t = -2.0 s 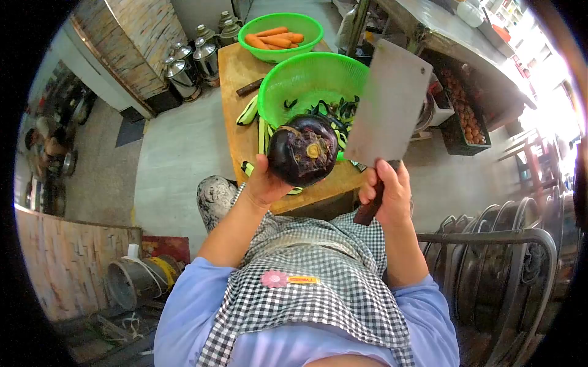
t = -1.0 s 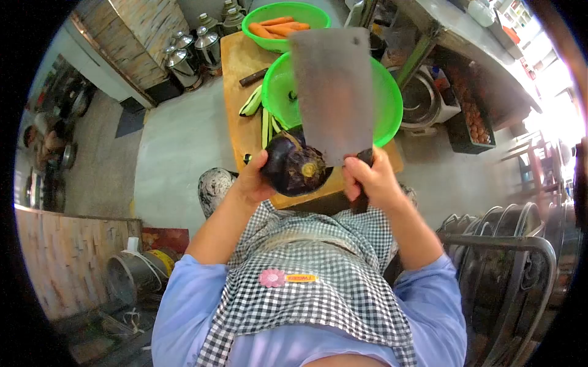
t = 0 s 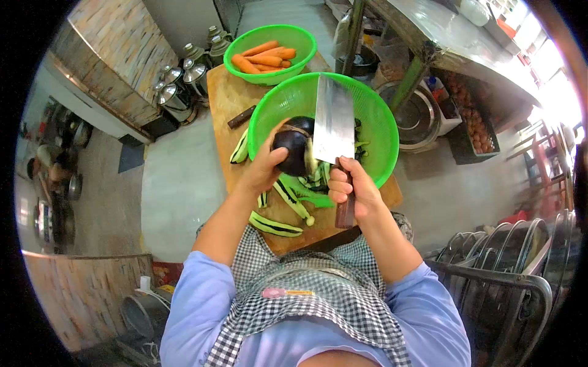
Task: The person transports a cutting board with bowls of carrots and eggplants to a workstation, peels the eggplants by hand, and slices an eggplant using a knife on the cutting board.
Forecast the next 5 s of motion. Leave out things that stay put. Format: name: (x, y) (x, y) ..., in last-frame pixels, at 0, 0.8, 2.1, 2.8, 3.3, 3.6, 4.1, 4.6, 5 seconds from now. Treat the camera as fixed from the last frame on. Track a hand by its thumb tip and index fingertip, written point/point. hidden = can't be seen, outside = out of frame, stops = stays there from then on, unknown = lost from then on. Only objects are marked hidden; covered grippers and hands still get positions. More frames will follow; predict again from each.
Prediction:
round dark purple eggplant: (296, 147) (243, 135) (195, 174) (397, 155) (331, 192) (302, 211) (289, 201) (315, 171) (314, 174)
large cleaver with dark wooden handle: (335, 130) (387, 149) (420, 191) (519, 187) (476, 130) (447, 139) (449, 164) (404, 187) (423, 192)
green colander of eggplant peels: (323, 138) (322, 138) (322, 191) (464, 167) (439, 105) (428, 104) stops
left hand: (286, 151)/(291, 122) (218, 132)/(239, 124) (162, 192)/(195, 155) (383, 136)/(401, 145) (314, 170)/(338, 173) (275, 197)/(302, 192) (280, 204)/(285, 185) (321, 192)/(324, 158) (361, 213)/(366, 205)
right hand: (344, 156)/(342, 166) (386, 167)/(385, 168) (411, 222)/(406, 212) (504, 204)/(506, 199) (463, 138)/(463, 138) (441, 149)/(441, 149) (446, 177)/(443, 180) (404, 215)/(404, 212) (426, 222)/(423, 214)

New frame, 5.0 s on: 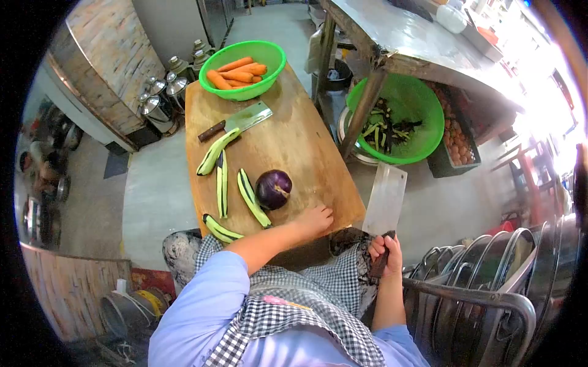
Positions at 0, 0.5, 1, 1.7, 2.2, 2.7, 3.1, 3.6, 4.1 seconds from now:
round dark purple eggplant: (274, 189) (274, 189) (274, 189) (274, 189) (274, 189) (274, 189) (277, 186) (286, 195) (286, 196)
large cleaver with dark wooden handle: (385, 206) (388, 203) (385, 203) (369, 197) (385, 198) (378, 196) (373, 195) (337, 198) (298, 201)
small metal peeler: (322, 213) (322, 213) (322, 213) (322, 213) (323, 88) hidden hidden hidden hidden
left hand: (323, 228)/(329, 220) (400, 27)/(403, 20) (281, 150)/(271, 124) (301, 204)/(301, 183) (331, 99)/(329, 85) unknown
right hand: (388, 238)/(386, 229) (393, 235)/(391, 230) (391, 234)/(389, 231) (377, 225)/(374, 223) (393, 229)/(386, 220) unknown

